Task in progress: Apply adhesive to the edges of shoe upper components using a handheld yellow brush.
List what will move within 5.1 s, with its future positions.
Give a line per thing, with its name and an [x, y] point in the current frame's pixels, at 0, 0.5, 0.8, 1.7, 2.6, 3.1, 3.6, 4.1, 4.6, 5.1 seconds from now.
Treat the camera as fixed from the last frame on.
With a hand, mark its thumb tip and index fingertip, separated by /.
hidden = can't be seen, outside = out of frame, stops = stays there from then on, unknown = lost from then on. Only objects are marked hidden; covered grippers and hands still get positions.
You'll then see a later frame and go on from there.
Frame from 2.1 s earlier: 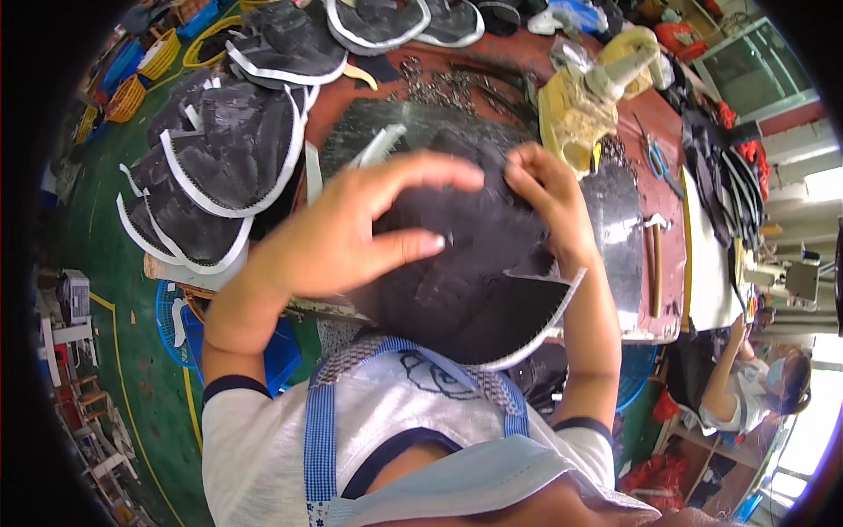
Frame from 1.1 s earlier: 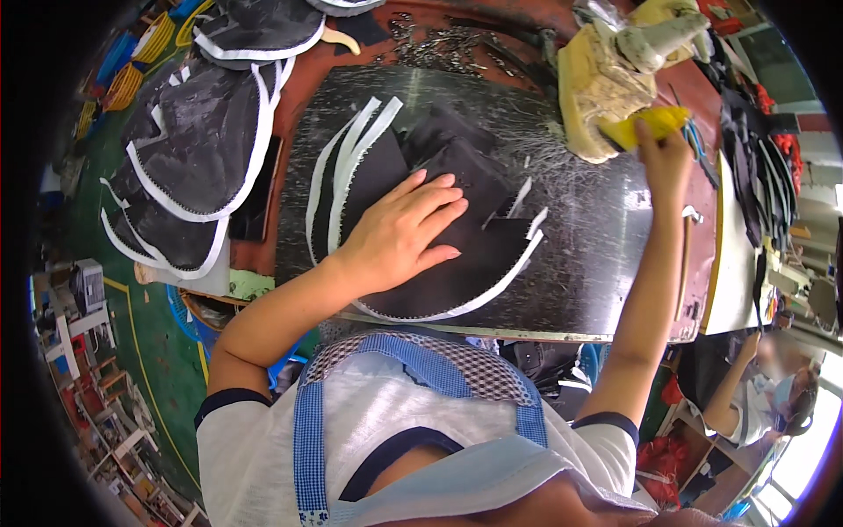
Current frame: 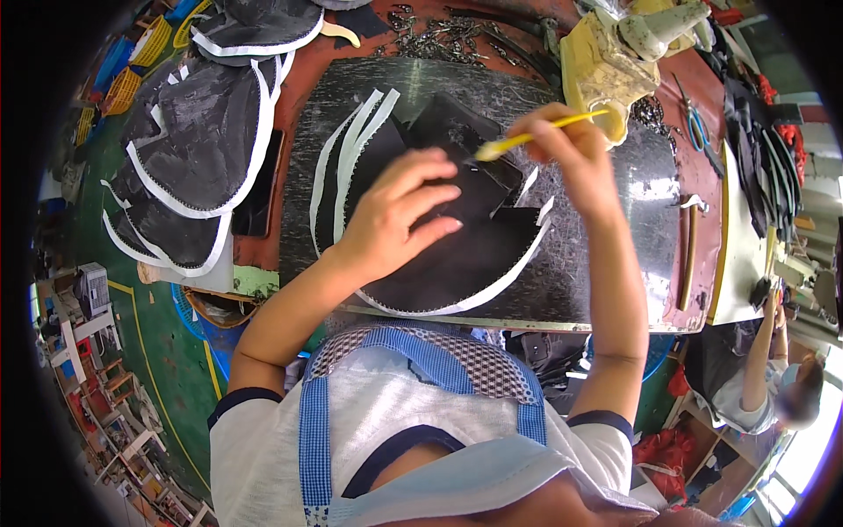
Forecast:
yellow glue brush: [537, 134] [500, 186] [631, 113] [638, 130] [424, 188] [506, 261] [657, 141] [634, 133] [491, 101] [519, 124]
black shoe upper with white trim: [445, 231] [445, 230] [447, 220] [445, 218] [434, 223] [431, 216] outside [283, 20] stops
left hand: [446, 229]/[448, 188] [404, 219]/[395, 158] [394, 208]/[379, 160] [404, 240]/[354, 151] [373, 200]/[380, 188] [374, 174]/[367, 165] [290, 1]/outside [445, 236]/[466, 182] [439, 228]/[457, 175] [430, 224]/[444, 181]
right hand: [532, 128]/[523, 137] [489, 188]/[498, 187] [621, 104]/[624, 127] [627, 126]/[625, 138] [435, 189]/[419, 181] [510, 255]/[503, 245] [671, 141]/[655, 157] [644, 117]/[625, 127] [476, 104]/[482, 100] [531, 113]/[519, 126]

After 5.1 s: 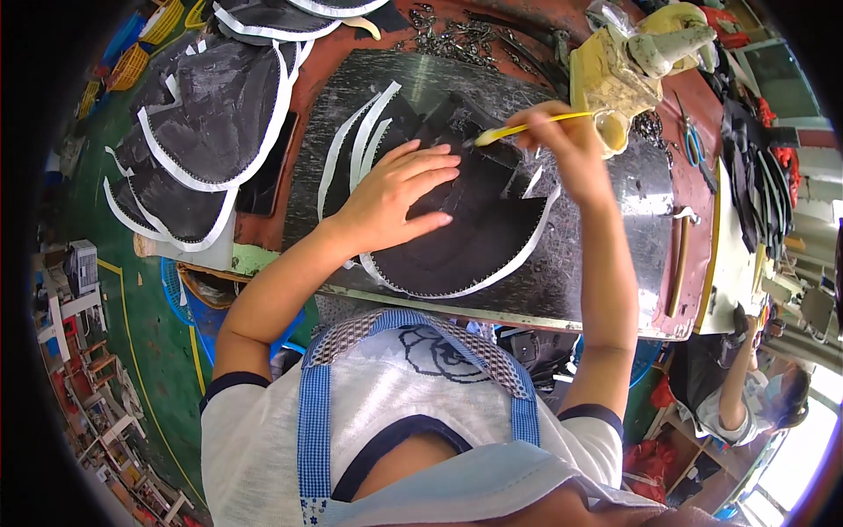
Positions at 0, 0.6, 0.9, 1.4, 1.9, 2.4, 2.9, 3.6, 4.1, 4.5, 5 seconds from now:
yellow glue brush: [529, 126] [577, 154] [626, 121] [574, 171] [643, 132] [456, 184] [487, 194] [594, 169] [626, 116] [572, 108] [491, 78]
black shoe upper with white trim: [450, 217] [457, 223] [457, 196] [451, 199] [448, 200] [437, 201] [440, 197] [452, 179] outside [283, 3] [283, 3]
black shoe upper with white trim: hidden hidden hidden hidden hidden hidden hidden [380, 237] [380, 237] [446, 185] [449, 181]
left hand: [438, 214]/[455, 174] [402, 212]/[400, 154] [410, 188]/[402, 134] [425, 229]/[391, 137] [407, 212]/[362, 134] [371, 183]/[383, 179] [372, 167]/[367, 163] [376, 146]/[380, 132] [270, 24]/[241, 20] [446, 195]/[469, 144] [450, 196]/[466, 146]
right hand: [541, 117]/[529, 128] [570, 142]/[574, 160] [627, 115]/[630, 131] [550, 183]/[546, 187] [632, 127]/[634, 136] [464, 175]/[462, 176] [481, 217]/[471, 201] [597, 162]/[593, 171] [631, 113]/[636, 128] [583, 101]/[565, 103] [482, 74]/[490, 90]

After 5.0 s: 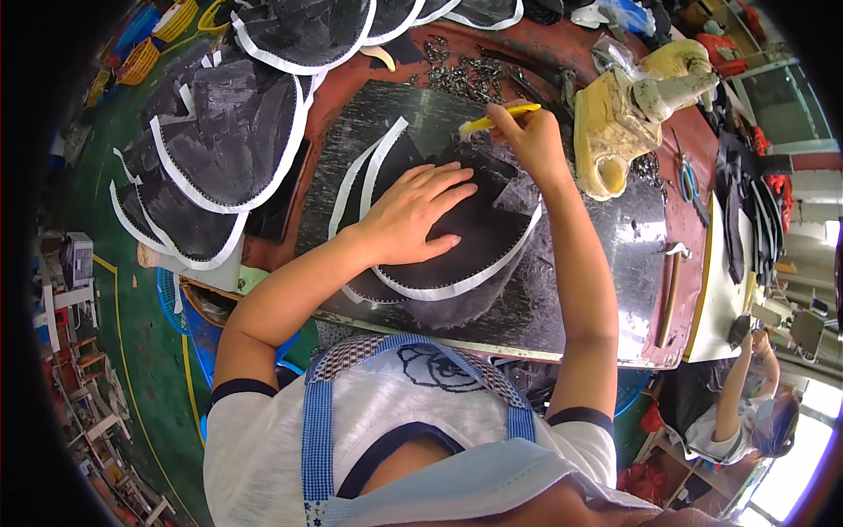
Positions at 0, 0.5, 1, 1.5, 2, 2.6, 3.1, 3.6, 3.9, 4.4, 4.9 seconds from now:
yellow glue brush: [498, 119] [491, 141] [623, 163] [561, 177] [437, 165] [477, 256] [566, 239] [642, 169] [565, 168] [462, 141] [528, 149]
black shoe upper with white trim: [454, 221] [451, 222] [458, 222] [451, 209] [452, 207] [452, 207] [454, 190] [302, 57] stops
black shoe upper with white trim: [369, 287] [369, 287] [369, 287] [369, 287] [369, 287] [369, 287] [369, 287] [369, 287] [450, 256] stops
left hand: [454, 235]/[472, 188] [428, 213]/[419, 154] [426, 222]/[423, 165] [422, 247]/[410, 160] [377, 200]/[387, 187] [382, 195]/[373, 194] [383, 174]/[380, 168] [374, 173]/[382, 115] [450, 305]/[459, 241] [456, 277]/[454, 219] [448, 270]/[448, 220]
right hand: [490, 115]/[496, 129] [498, 128]/[493, 142] [629, 155]/[627, 174] [548, 184]/[545, 188] [440, 170]/[441, 168] [481, 250]/[464, 240] [568, 245]/[561, 245] [641, 164]/[636, 180] [582, 154]/[558, 163] [447, 137]/[466, 139] [515, 137]/[515, 154]

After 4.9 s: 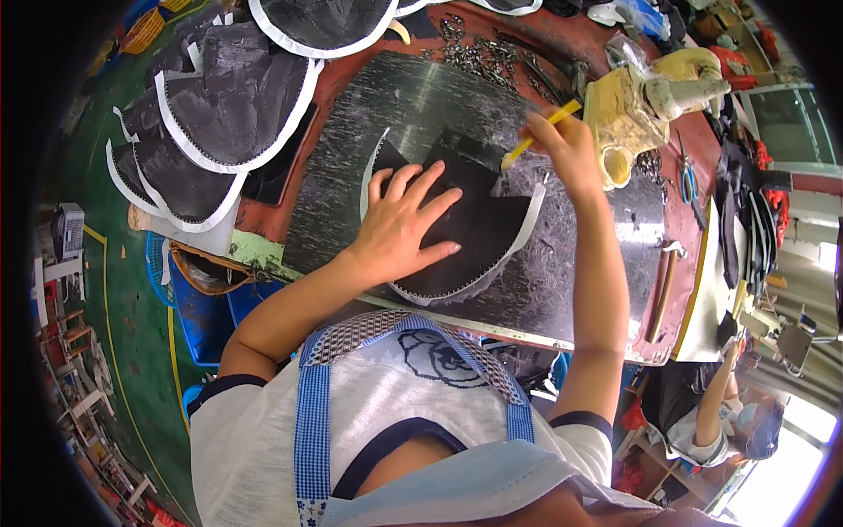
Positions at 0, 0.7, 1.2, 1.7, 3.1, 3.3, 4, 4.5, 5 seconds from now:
yellow glue brush: [540, 132] [571, 156] [640, 162] [566, 167] [448, 124] [456, 232] [537, 242] [650, 174] [650, 174]
black shoe upper with white trim: [450, 224] [450, 224] [453, 227] [456, 190] [460, 186] [459, 187] [466, 186] outside [332, 10]
left hand: [450, 244]/[455, 193] [421, 239]/[402, 170] [420, 241]/[394, 165] [423, 223]/[410, 140] [388, 170]/[392, 161] [385, 172]/[389, 163] [397, 187]/[400, 156] [233, 18]/[229, 3] [468, 202]/[486, 155]
right hand: [529, 119]/[526, 136] [558, 155]/[566, 161] [640, 153]/[637, 170] [549, 173]/[547, 174] [446, 143]/[447, 138] [462, 232]/[458, 223] [550, 231]/[542, 228] [676, 247]/[670, 246] [495, 415]/[487, 415]

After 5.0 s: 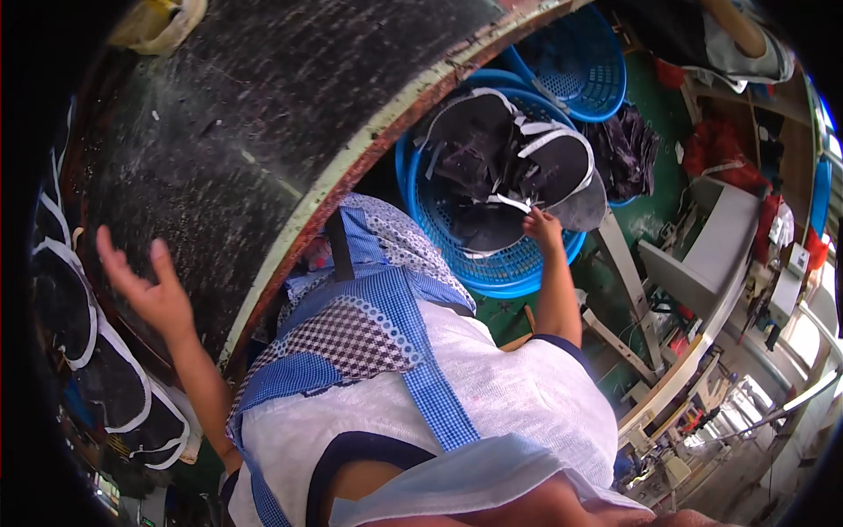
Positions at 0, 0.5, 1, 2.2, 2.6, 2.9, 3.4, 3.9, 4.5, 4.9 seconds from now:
yellow glue brush: hidden hidden hidden hidden hidden hidden [75, 185] [58, 189] [98, 175] hidden
black shoe upper with white trim: [553, 165] [562, 166] [579, 165] [145, 269] [171, 238] [186, 223] stops
left hand: [149, 237]/[104, 230] [205, 212]/[165, 184] [207, 210]/[176, 177] [145, 285]/[79, 283] unknown
right hand: [535, 204]/[530, 211] [551, 179]/[526, 170] [560, 176]/[544, 165] [125, 82]/[123, 50] unknown

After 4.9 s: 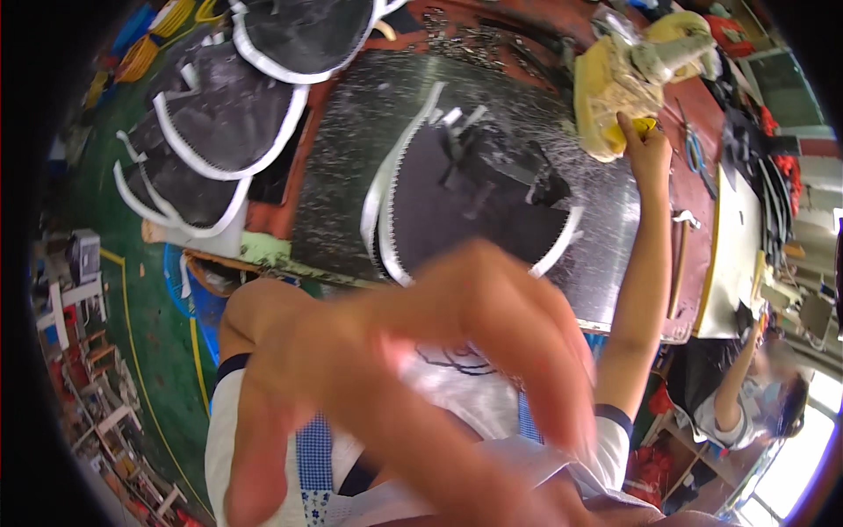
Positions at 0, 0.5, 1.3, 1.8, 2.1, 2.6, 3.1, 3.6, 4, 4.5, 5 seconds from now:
yellow glue brush: [632, 129] [618, 147] [520, 165] [628, 127] [563, 238] [610, 194] [503, 213] [501, 265] [532, 262] [632, 202] [507, 240]
black shoe upper with white trim: [474, 211] [474, 211] [474, 211] [474, 211] [479, 233] [478, 234] [471, 217] [479, 220] [482, 213] [445, 110] [308, 13]
black shoe upper with white trim: hidden hidden hidden hidden hidden hidden hidden hidden hidden [459, 202] [458, 173]
left hand: [274, 490]/[518, 517] outside [436, 233]/[418, 147] [425, 237]/[411, 150] [434, 243]/[433, 170] [436, 240]/[441, 175] [387, 197]/[396, 179] [395, 194]/[395, 192] [409, 179]/[407, 166] [354, 114]/[369, 99] [205, 34]/[216, 17]
right hand: [626, 110]/[633, 139] [643, 131]/[624, 136] [519, 152]/[513, 161] [624, 113]/[629, 135] [572, 219]/[566, 223] [600, 190]/[597, 190] [509, 201]/[504, 196] [491, 278]/[485, 262] [541, 265]/[534, 253] [651, 187]/[623, 188] [521, 222]/[489, 204]

